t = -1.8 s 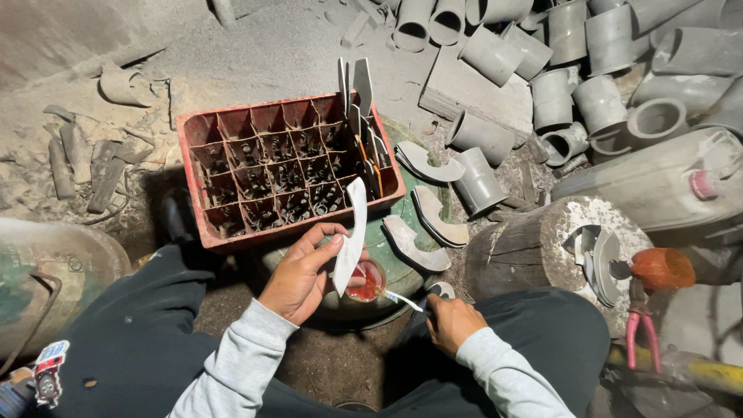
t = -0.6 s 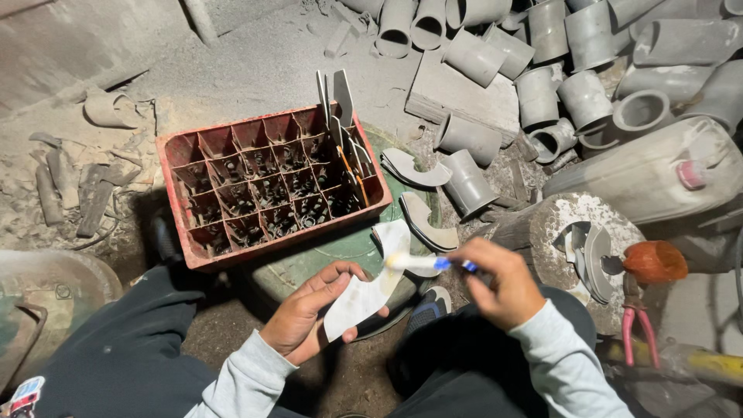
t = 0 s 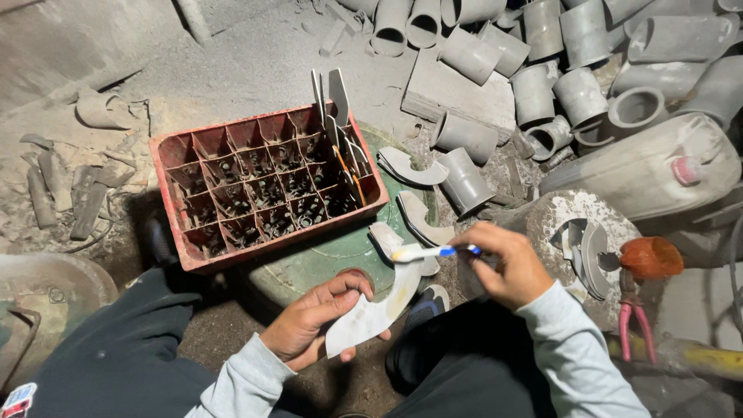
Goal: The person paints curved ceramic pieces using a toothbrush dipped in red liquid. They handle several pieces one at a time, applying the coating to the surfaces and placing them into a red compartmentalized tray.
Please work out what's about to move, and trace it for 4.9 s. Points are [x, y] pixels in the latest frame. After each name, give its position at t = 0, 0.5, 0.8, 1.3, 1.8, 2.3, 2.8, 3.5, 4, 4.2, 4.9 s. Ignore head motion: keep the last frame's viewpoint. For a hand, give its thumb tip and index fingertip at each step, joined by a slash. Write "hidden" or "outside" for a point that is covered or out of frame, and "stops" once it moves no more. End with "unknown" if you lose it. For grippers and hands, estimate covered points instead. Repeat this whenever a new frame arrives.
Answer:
blue and white toothbrush: [441, 251] [460, 230] [426, 280] [433, 265] [466, 242] [439, 252] [427, 286] [453, 241] [447, 249] [400, 282] [440, 233]
curved light grey flat piece: [387, 305] [384, 291] [375, 292] [386, 307] [388, 300] [390, 313] [388, 303] [387, 301] [363, 263] [351, 254] [367, 306]
left hand: [351, 290]/[369, 293] [344, 284]/[366, 285] [341, 278]/[363, 279] [352, 292]/[368, 295] [349, 290]/[368, 293] [356, 295]/[375, 298] [349, 288]/[368, 293] [345, 294]/[363, 297] [340, 278]/[353, 263] [353, 290]/[352, 262] [342, 302]/[365, 303]
right hand: [476, 255]/[459, 241] [489, 245]/[476, 228] [468, 286]/[444, 265] [477, 265]/[454, 249] [493, 252]/[479, 240] [478, 262]/[459, 246] [475, 281]/[452, 266] [487, 249]/[471, 234] [457, 282]/[442, 276] [385, 313]/[372, 320] [443, 264]/[435, 263]

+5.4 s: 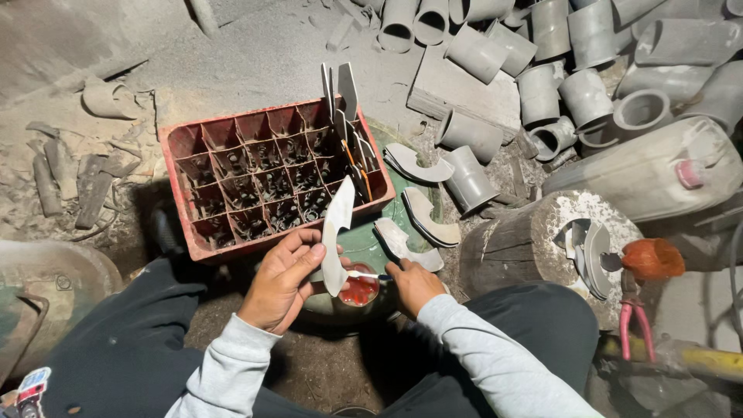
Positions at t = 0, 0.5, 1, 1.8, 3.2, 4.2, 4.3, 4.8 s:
blue and white toothbrush: [378, 276] [404, 293] [430, 250] [419, 238] [435, 253] [420, 259] [429, 258] [418, 264]
curved light grey flat piece: [333, 235] [335, 239] [343, 242] [368, 253] [361, 250] [367, 260] stops
left hand: [317, 248]/[327, 238] [319, 248]/[329, 240] [322, 250]/[341, 247] [347, 267]/[361, 259] [337, 260]/[358, 257] [344, 263]/[362, 260] stops
right hand: [402, 287]/[391, 270] [420, 301]/[417, 285] [457, 273]/[449, 260] [438, 255]/[432, 238] [454, 262]/[446, 250] [454, 268]/[445, 253] [453, 269]/[442, 256] [454, 269]/[438, 253]

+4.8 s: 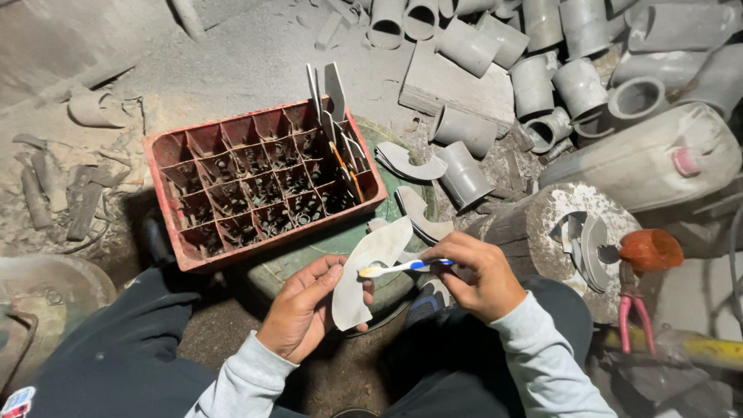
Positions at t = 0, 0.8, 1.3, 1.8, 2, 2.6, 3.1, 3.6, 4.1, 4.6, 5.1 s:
blue and white toothbrush: [409, 266] [434, 244] [447, 227] [447, 217] [442, 206] [398, 265] [452, 209] [485, 226] [507, 214] [485, 203] [431, 197]
curved light grey flat piece: [356, 261] [352, 266] [359, 272] [362, 267] [363, 266] [352, 256] [360, 266] [385, 291] [403, 286] [396, 287] [391, 259]
left hand: [334, 268]/[354, 265] [326, 273]/[350, 267] [330, 281]/[355, 275] [337, 298]/[355, 274] [341, 302]/[356, 277] [327, 276]/[352, 261] [328, 294]/[353, 273] [328, 310]/[384, 293] [318, 289]/[381, 289] [369, 343]/[385, 309] [384, 307]/[369, 286]
right hand: [446, 270]/[429, 255] [456, 257]/[449, 245] [468, 238]/[462, 225] [425, 245]/[418, 239] [434, 229]/[416, 233] [418, 276]/[414, 263] [454, 228]/[449, 220] [453, 293]/[429, 252] [466, 294]/[450, 247] [478, 237]/[433, 207] [401, 242]/[398, 224]

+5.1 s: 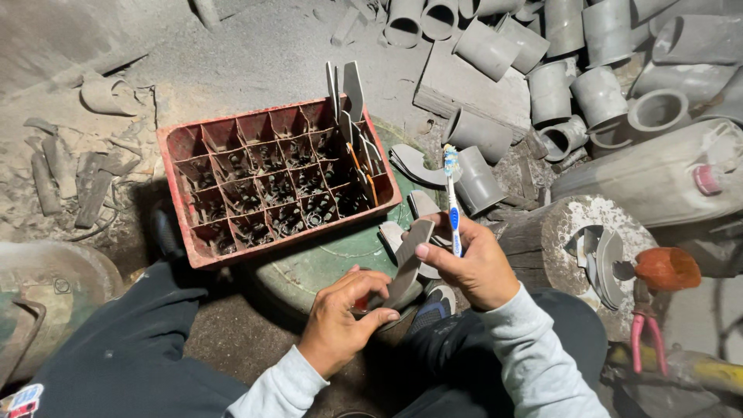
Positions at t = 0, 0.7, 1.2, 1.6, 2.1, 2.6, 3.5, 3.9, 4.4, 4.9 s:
blue and white toothbrush: [453, 203] [407, 127] [384, 148] [431, 140] [538, 170] [522, 163] [388, 289] [405, 313] [412, 281] [377, 269]
curved light grey flat piece: [406, 265] [387, 169] [378, 172] [371, 170] stops
curved light grey flat piece: [394, 239] [394, 239] [394, 239] [394, 239] [438, 261] [452, 250] [320, 274] [322, 274] [321, 283] [339, 286]
left hand: [398, 315]/[383, 292] [359, 276]/[349, 260] [369, 289]/[358, 269] [373, 287]/[369, 264] [415, 256]/[422, 255] [412, 268]/[425, 246] [320, 290]/[321, 261] [320, 288]/[322, 257] [302, 277]/[332, 267] [318, 281]/[353, 282]
right hand: [419, 249]/[416, 229] [389, 167]/[395, 148] [376, 180]/[380, 162] [412, 178]/[421, 147] [511, 193]/[518, 175] [530, 187]/[529, 176] [406, 307]/[408, 292] [420, 327]/[422, 309] [434, 298]/[430, 283] [408, 276]/[401, 260]

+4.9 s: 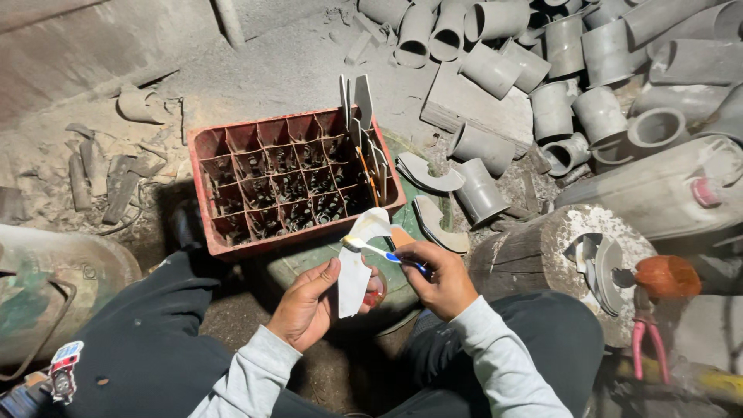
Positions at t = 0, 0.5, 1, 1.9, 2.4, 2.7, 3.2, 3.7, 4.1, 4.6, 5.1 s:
blue and white toothbrush: [387, 254] [424, 232] [440, 227] [428, 242] [425, 227] [411, 250] [398, 278] [402, 282] [396, 280] [418, 307] [406, 263]
curved light grey flat piece: [353, 255] [358, 259] [355, 256] [354, 253] [355, 248] [353, 247] [315, 224] [318, 220] [319, 221] [323, 220] [358, 244]
left hand: [334, 259]/[365, 263] [339, 266]/[369, 275] [333, 261]/[366, 268] [332, 258]/[366, 266] [335, 258]/[370, 265] [330, 254]/[359, 261] [295, 236]/[323, 231] [304, 247]/[327, 227] [308, 251]/[325, 228] [311, 250]/[330, 229] [338, 262]/[364, 250]
right hand: [415, 261]/[409, 247] [441, 245]/[438, 231] [451, 238]/[449, 226] [440, 252]/[436, 240] [436, 248]/[434, 235] [424, 264]/[419, 250] [420, 289]/[415, 272] [420, 295]/[419, 282] [412, 294]/[411, 281] [440, 324]/[432, 305] [433, 281]/[425, 265]

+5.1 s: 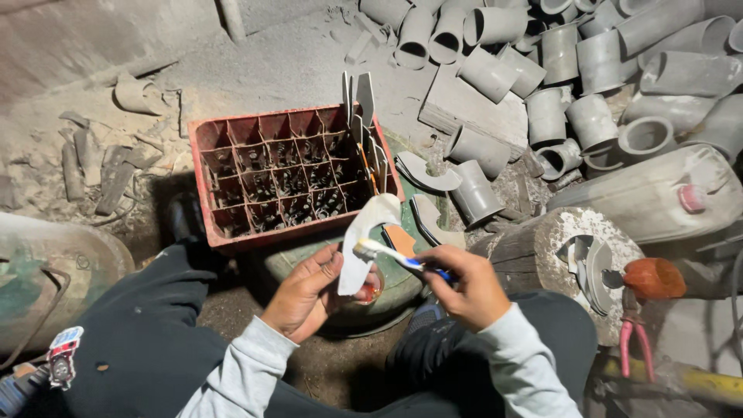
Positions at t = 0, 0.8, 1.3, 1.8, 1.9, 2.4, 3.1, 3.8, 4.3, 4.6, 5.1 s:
blue and white toothbrush: [404, 259] [441, 221] [404, 246] [428, 268] [424, 251] [427, 231] [447, 231] [403, 270] [450, 247] [405, 271] [400, 291]
curved light grey flat piece: [358, 239] [366, 245] [364, 239] [358, 238] [361, 238] [368, 248] [357, 258] [358, 269] stops
left hand: [338, 257]/[363, 245] [346, 269]/[373, 263] [342, 261]/[370, 258] [338, 263]/[364, 256] [342, 263]/[370, 259] [350, 280]/[372, 261] [368, 302]/[343, 235] [345, 293]/[345, 269] [338, 299]/[342, 274] [346, 297]/[351, 272] [346, 295]/[348, 270]
right hand: [431, 277]/[423, 260] [450, 240]/[446, 225] [426, 262]/[422, 248] [443, 275]/[430, 262] [444, 266]/[436, 253] [451, 246]/[448, 232] [429, 268]/[427, 276] [431, 285]/[425, 262] [459, 269]/[455, 251] [436, 281]/[428, 260] [424, 304]/[415, 283]

